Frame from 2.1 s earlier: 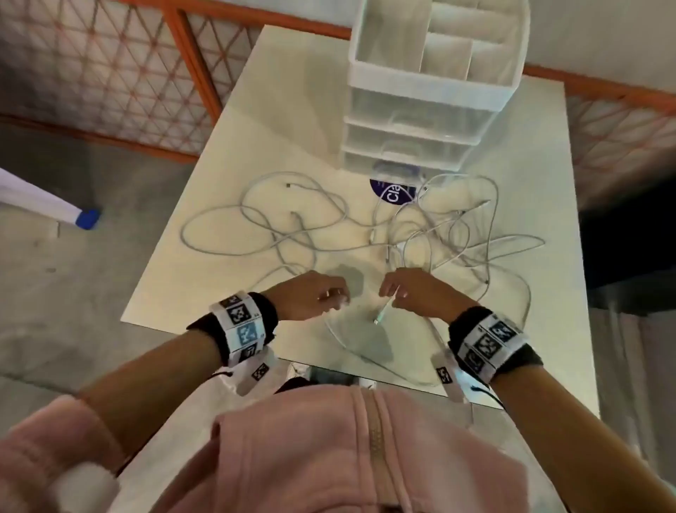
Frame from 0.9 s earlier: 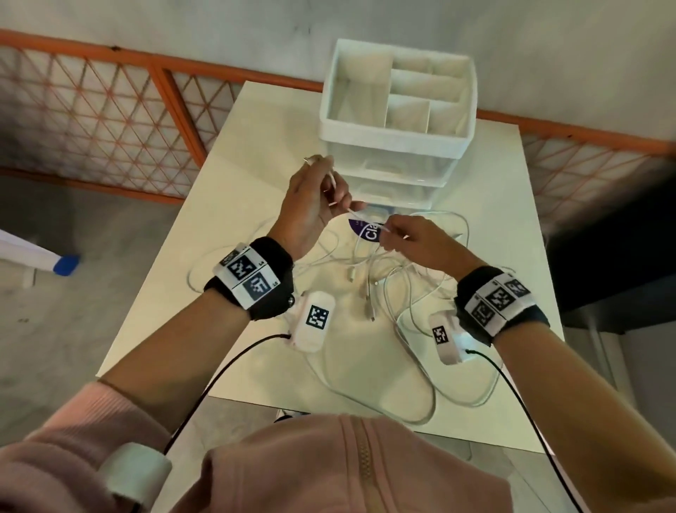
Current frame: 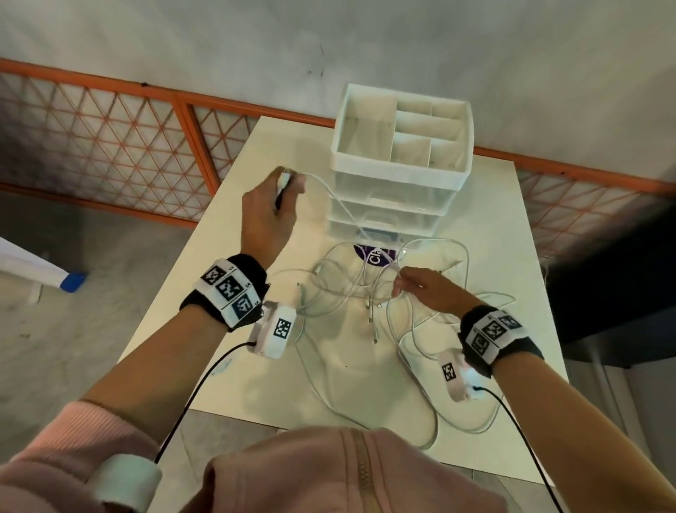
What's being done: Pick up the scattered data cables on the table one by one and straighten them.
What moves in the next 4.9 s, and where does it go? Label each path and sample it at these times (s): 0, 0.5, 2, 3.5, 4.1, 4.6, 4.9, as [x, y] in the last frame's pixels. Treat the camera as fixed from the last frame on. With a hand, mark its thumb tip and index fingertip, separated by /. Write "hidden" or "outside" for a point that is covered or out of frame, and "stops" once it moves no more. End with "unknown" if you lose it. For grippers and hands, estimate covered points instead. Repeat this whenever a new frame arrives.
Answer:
bunch of white data cables: [336, 201] [344, 229] [296, 259] [312, 287] [338, 240] [324, 186] [300, 191]
white data cable: hidden hidden hidden hidden [364, 240] [338, 239] [330, 249]
left hand: [297, 175]/[299, 191] [354, 231]/[351, 204] [280, 269]/[272, 282] [326, 302]/[317, 301] [358, 235]/[351, 249] [326, 170]/[342, 192] [334, 209]/[315, 205]
right hand: [400, 281]/[395, 295] [368, 227]/[365, 236] [414, 272]/[414, 273] [410, 274]/[409, 269] [368, 240]/[368, 239] [318, 270]/[317, 264] [357, 256]/[362, 254]

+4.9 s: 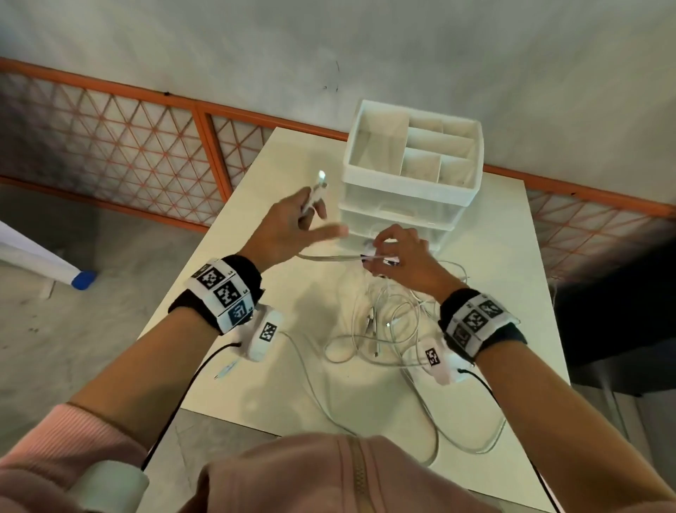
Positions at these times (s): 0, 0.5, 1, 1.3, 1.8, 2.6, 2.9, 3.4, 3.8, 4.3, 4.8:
bunch of white data cables: [312, 201] [273, 198] [363, 239] [303, 195] [327, 229] [271, 229] [293, 264] [351, 234] [350, 217] [348, 219] [359, 221]
white data cable: [338, 258] [356, 224] [384, 240] [386, 205] [370, 235] hidden hidden hidden hidden hidden hidden
white data cable: hidden hidden hidden hidden hidden hidden [380, 326] [380, 249] [362, 260] [390, 251] [399, 242]
left hand: [344, 220]/[325, 215] [285, 197]/[282, 206] [376, 240]/[384, 244] [314, 178]/[321, 195] [342, 215]/[347, 202] [280, 224]/[270, 226] [303, 269]/[293, 276] [374, 251]/[365, 257] [364, 201]/[364, 237] [380, 233]/[371, 232] [376, 232]/[365, 237]
right hand: [364, 267]/[369, 265] [407, 244]/[427, 277] [385, 221]/[384, 253] [413, 248]/[425, 273] [385, 232]/[389, 258] [373, 301]/[376, 275] [370, 324]/[368, 313] [370, 227]/[367, 233] [372, 281]/[372, 293] [417, 255]/[413, 267] [410, 254]/[409, 269]

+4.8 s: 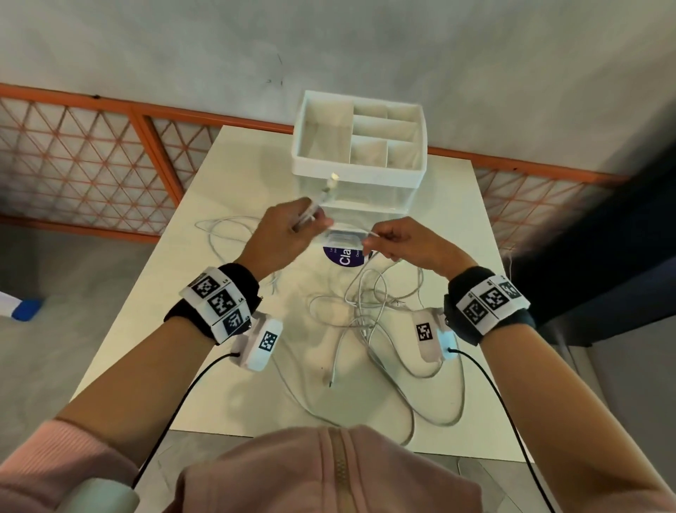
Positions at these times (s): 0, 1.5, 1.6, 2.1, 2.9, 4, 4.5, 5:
bunch of white data cables: [312, 212] [303, 186] [291, 195] [327, 210] [236, 176] [291, 255] [310, 235] [253, 214]
white data cable: hidden hidden hidden hidden hidden [370, 276] [340, 238] [328, 252]
left hand: [330, 220]/[319, 227] [326, 189]/[306, 194] [307, 200]/[291, 203] [336, 215]/[333, 233] [244, 156]/[246, 178] [309, 260]/[297, 270] [334, 225]/[319, 243] [251, 181]/[260, 204]
right hand: [366, 239]/[367, 254] [380, 256]/[375, 261] [385, 246]/[378, 253] [357, 223]/[355, 217] [388, 297]/[388, 300] [384, 274]/[382, 273] [339, 241]/[342, 240] [362, 256]/[376, 280]

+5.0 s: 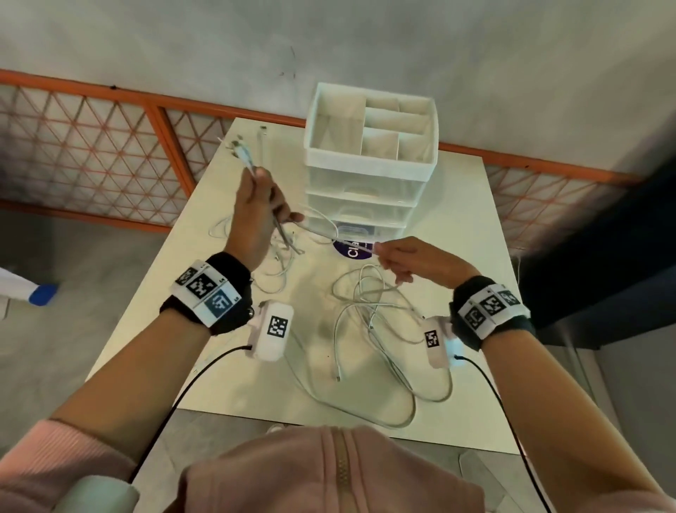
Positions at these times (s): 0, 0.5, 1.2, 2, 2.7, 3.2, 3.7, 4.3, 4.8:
bunch of white data cables: [266, 201] [327, 212] [302, 208] [239, 197] [265, 212] [309, 227] [304, 214] [338, 219] [255, 183]
white data cable: [338, 240] [349, 213] [349, 227] [332, 189] hidden hidden hidden hidden hidden
white data cable: hidden hidden [365, 303] [365, 303] [358, 287] [361, 234] [334, 254] [363, 221] [333, 224]
left hand: [265, 169]/[273, 191] [352, 221]/[345, 225] [324, 209]/[322, 193] [254, 182]/[246, 216] [281, 212]/[271, 228] [325, 243]/[314, 242] [313, 201]/[314, 224] [365, 228]/[359, 219] [267, 171]/[260, 168]
right hand: [371, 246]/[384, 270] [356, 193]/[359, 200] [365, 214]/[370, 249] [406, 250]/[392, 252] [351, 308]/[353, 301] [379, 208]/[367, 226] [341, 263]/[337, 278] [372, 218]/[368, 242] [391, 289]/[388, 294]

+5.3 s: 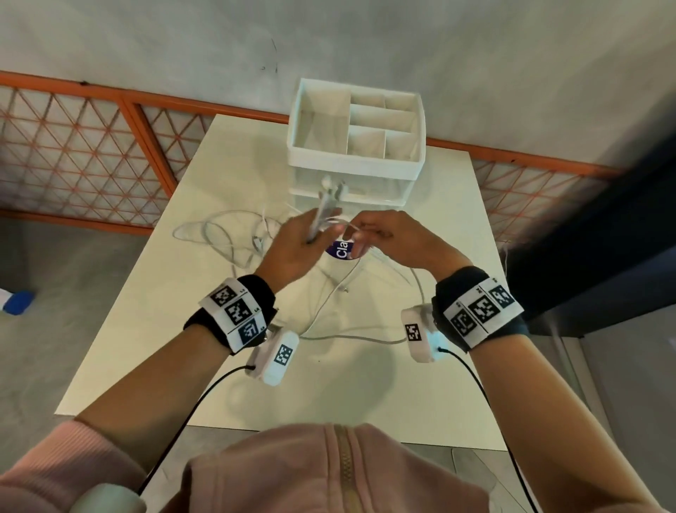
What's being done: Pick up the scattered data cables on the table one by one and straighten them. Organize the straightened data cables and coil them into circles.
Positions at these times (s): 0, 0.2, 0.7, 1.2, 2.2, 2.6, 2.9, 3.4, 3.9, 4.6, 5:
bunch of white data cables: [321, 217] [318, 217] [239, 185] [245, 220] [314, 238] [325, 222] [336, 222] [337, 226] [329, 225] [333, 226] [331, 221]
white data cable: [346, 224] [355, 238] [308, 228] hidden hidden hidden hidden hidden hidden hidden hidden
long white data cable: [364, 338] [364, 338] [378, 354] [377, 360] [364, 372] [360, 372] hidden hidden hidden hidden hidden
left hand: [339, 221]/[339, 213] [330, 219]/[331, 214] [250, 169]/[250, 173] [253, 218]/[248, 212] [342, 237]/[325, 248] [334, 226]/[336, 242] [341, 230]/[343, 248] [340, 236]/[343, 261] [333, 229]/[333, 254] [334, 227]/[352, 252] [332, 216]/[359, 231]
right hand: [357, 234]/[349, 238] [353, 253]/[348, 247] [409, 272]/[398, 270] [421, 312]/[457, 277] [352, 276]/[352, 270] [344, 289]/[338, 288] [350, 206]/[346, 213] [354, 193]/[341, 189] [353, 190]/[336, 192] [344, 196]/[334, 201] [342, 198]/[341, 201]

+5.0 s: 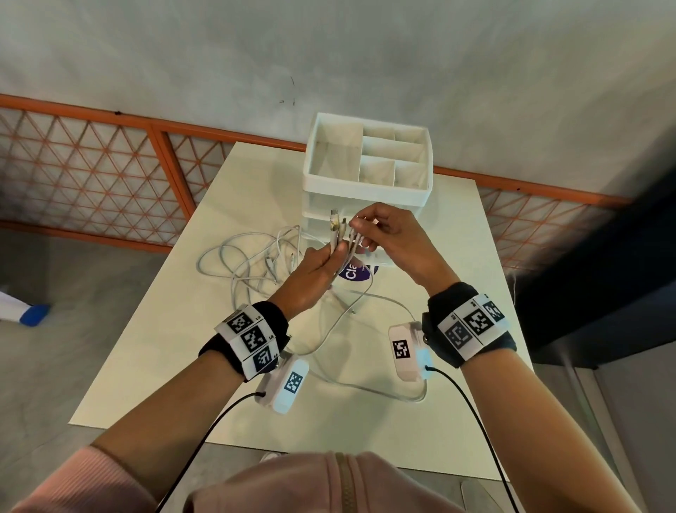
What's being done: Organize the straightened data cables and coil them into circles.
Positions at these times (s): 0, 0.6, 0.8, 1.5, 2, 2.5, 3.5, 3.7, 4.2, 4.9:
bunch of white data cables: [343, 243] [351, 249] [351, 249] [349, 251] [350, 246] [338, 244] [353, 242] [356, 216] [353, 226] [355, 265]
left hand: [344, 239]/[369, 254] [352, 249]/[367, 265] [356, 253]/[365, 276] [358, 243]/[368, 269] [363, 248]/[375, 244] [351, 226]/[354, 242] [335, 254]/[329, 256] [331, 213]/[325, 217] [298, 225]/[291, 226] [345, 260]/[338, 241]
right hand: [353, 223]/[352, 225] [357, 224]/[352, 226] [354, 227]/[342, 224] [351, 230]/[343, 234] [364, 224]/[343, 225] [335, 254]/[333, 245] [360, 249]/[381, 258] [366, 255]/[382, 269] [424, 170]/[433, 204] [387, 228]/[401, 255]

